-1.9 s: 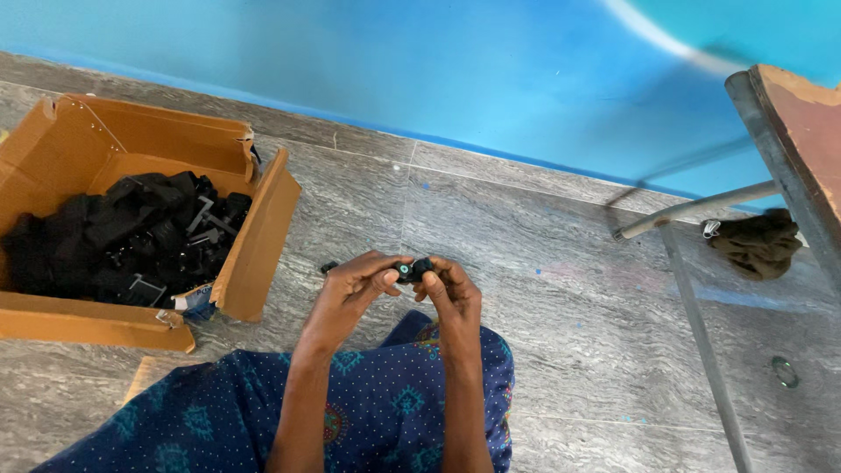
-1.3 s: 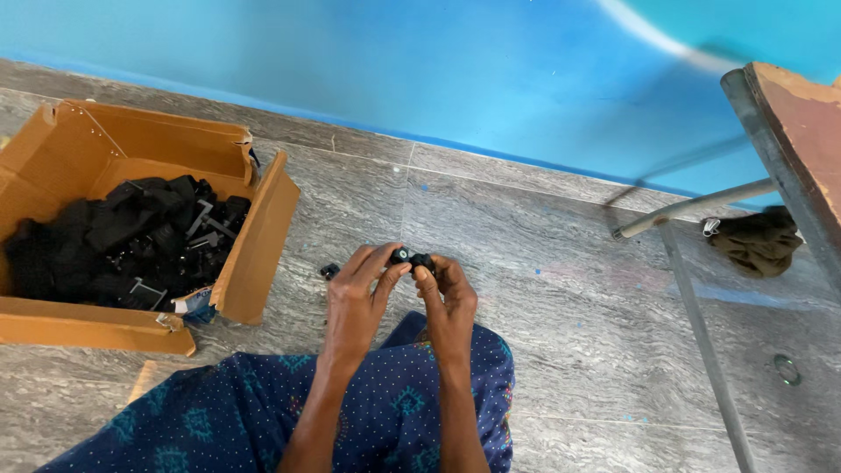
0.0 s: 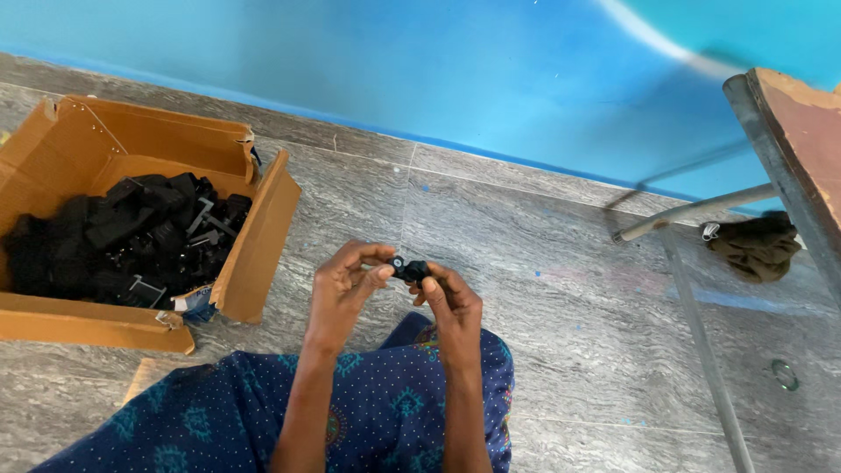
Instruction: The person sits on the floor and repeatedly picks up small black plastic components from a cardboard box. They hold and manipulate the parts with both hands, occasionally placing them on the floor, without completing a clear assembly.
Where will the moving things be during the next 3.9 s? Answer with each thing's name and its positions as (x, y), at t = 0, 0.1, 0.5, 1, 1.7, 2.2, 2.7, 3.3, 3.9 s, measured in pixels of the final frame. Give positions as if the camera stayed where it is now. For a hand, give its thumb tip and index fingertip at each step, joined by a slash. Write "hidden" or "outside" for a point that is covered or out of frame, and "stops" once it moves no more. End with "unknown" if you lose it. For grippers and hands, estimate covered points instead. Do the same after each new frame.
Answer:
left hand: (393, 265)/(393, 248) (382, 263)/(393, 244) (394, 273)/(404, 259) (397, 270)/(400, 248) (399, 263)/(392, 254) (393, 269)/(406, 259) (402, 266)/(390, 254) (402, 280)/(404, 262) (405, 280)/(415, 257)

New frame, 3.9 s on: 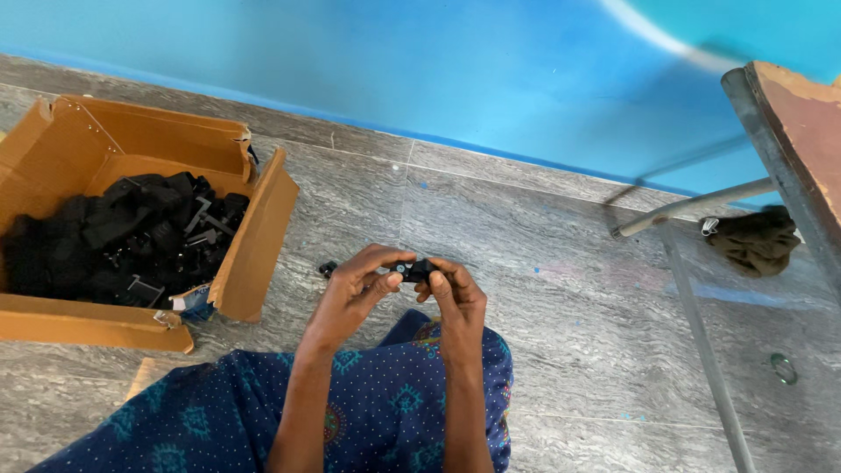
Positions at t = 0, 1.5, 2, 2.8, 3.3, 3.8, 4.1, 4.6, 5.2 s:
left hand: (403, 279)/(413, 256) (411, 286)/(392, 261) (401, 286)/(403, 264) (401, 286)/(408, 263) (407, 281)/(389, 261) (405, 289)/(413, 263) (408, 287)/(401, 263) (404, 289)/(408, 251) (409, 293)/(399, 267)

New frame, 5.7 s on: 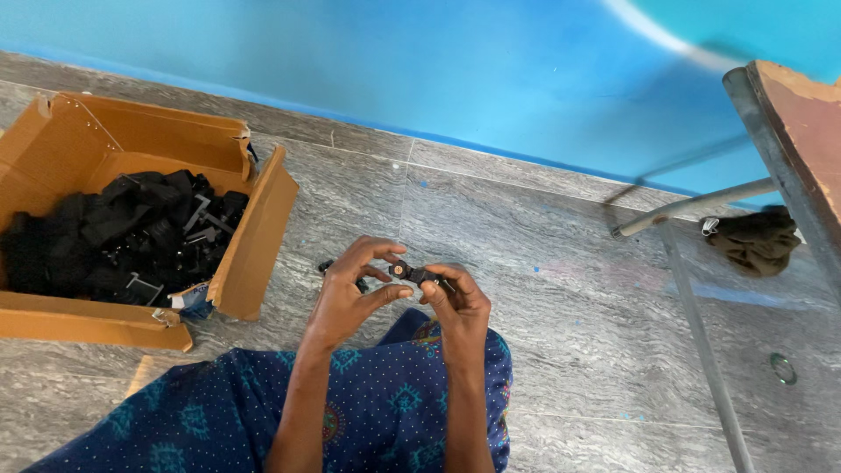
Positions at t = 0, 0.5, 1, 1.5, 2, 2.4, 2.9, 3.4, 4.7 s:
small black plastic mount with thumb screw: (411, 273) (391, 272) (336, 259) (338, 261) (329, 252) (330, 261) (317, 248) (326, 260) (341, 265)
left hand: (410, 292)/(403, 252) (384, 286)/(383, 256) (347, 265)/(322, 246) (344, 262)/(337, 240) (331, 260)/(314, 232) (320, 256)/(319, 245) (324, 250)/(320, 254) (317, 267)/(316, 249) (332, 273)/(330, 252)
right hand: (425, 285)/(427, 270) (407, 278)/(408, 263) (352, 273)/(353, 255) (352, 272)/(345, 258) (341, 266)/(341, 254) (337, 266)/(332, 259) (332, 261)/(326, 247) (330, 273)/(327, 258) (350, 273)/(346, 262)

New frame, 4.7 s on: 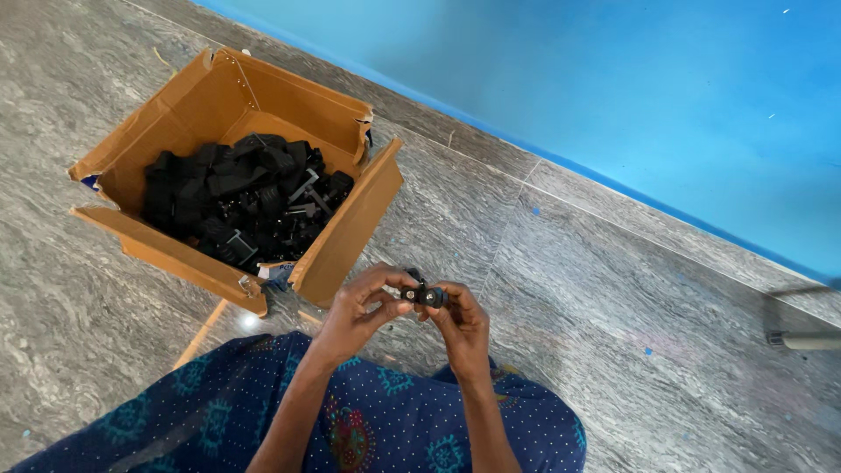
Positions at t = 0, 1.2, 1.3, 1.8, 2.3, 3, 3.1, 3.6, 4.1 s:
small black plastic mount with thumb screw: (423, 296) (424, 294) (425, 295) (428, 290) (413, 268) (417, 279) stops
left hand: (411, 305)/(415, 280) (417, 305)/(410, 277) (416, 305)/(423, 277) (407, 299)/(402, 241) (394, 294)/(378, 246) (402, 296)/(393, 242) (398, 293)/(388, 238) (411, 305)/(388, 239) (410, 298)/(390, 237)
right hand: (430, 305)/(429, 291) (431, 302)/(430, 289) (429, 304)/(427, 292) (435, 297)/(429, 288) (420, 273)/(415, 263) (427, 286)/(419, 275) stops

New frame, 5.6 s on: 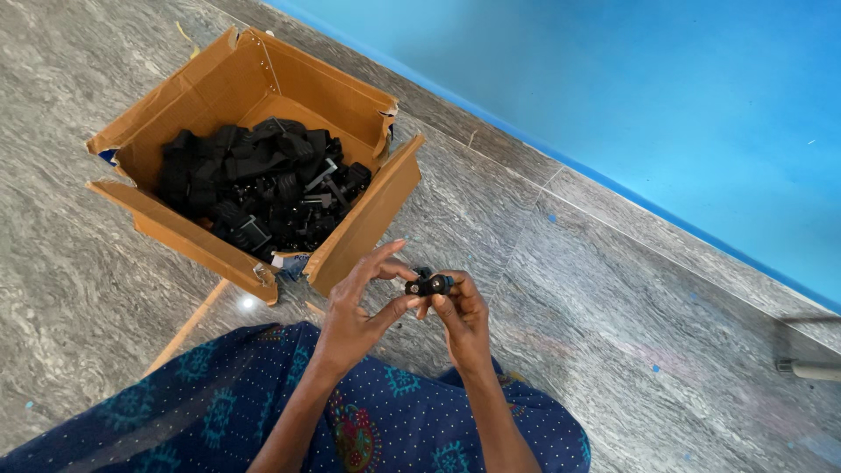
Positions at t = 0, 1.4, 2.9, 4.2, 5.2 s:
small black plastic mount with thumb screw: (427, 285) (418, 304) (415, 277) (421, 285) (427, 287)
left hand: (416, 303)/(401, 242) (405, 286)/(407, 274) (406, 286)/(406, 265) (413, 296)/(423, 269) (416, 298)/(423, 272)
right hand: (437, 296)/(432, 282) (435, 290)/(415, 300) (426, 300)/(432, 273) (434, 299)/(419, 292) (430, 302)/(438, 275)

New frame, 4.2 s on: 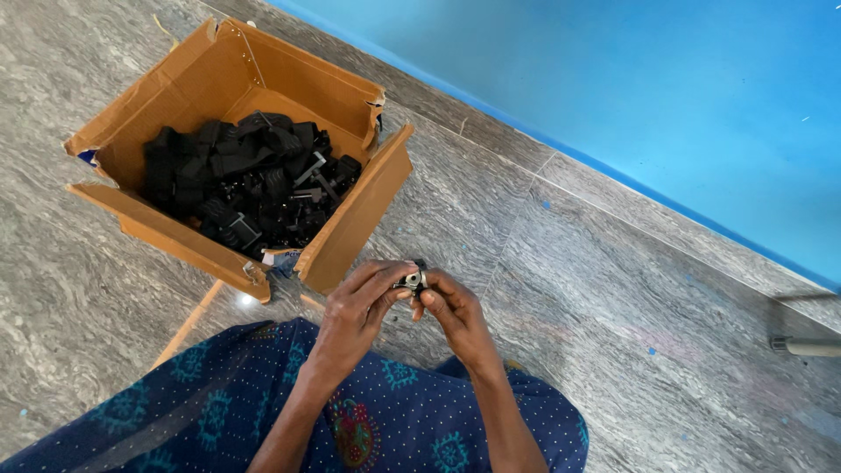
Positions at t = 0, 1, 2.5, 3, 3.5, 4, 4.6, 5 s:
left hand: (403, 292)/(412, 264) (407, 294)/(412, 267) (403, 284)/(402, 268) (394, 274)/(389, 253) (402, 284)/(407, 253) (398, 282)/(394, 235) (413, 292)/(412, 252) (409, 293)/(412, 263)
right hand: (425, 294)/(409, 287) (420, 297)/(428, 269) (414, 297)/(422, 268) (404, 301)/(416, 261) (423, 293)/(440, 253) (422, 294)/(435, 252) (438, 288)/(438, 263) (438, 295)/(450, 263)

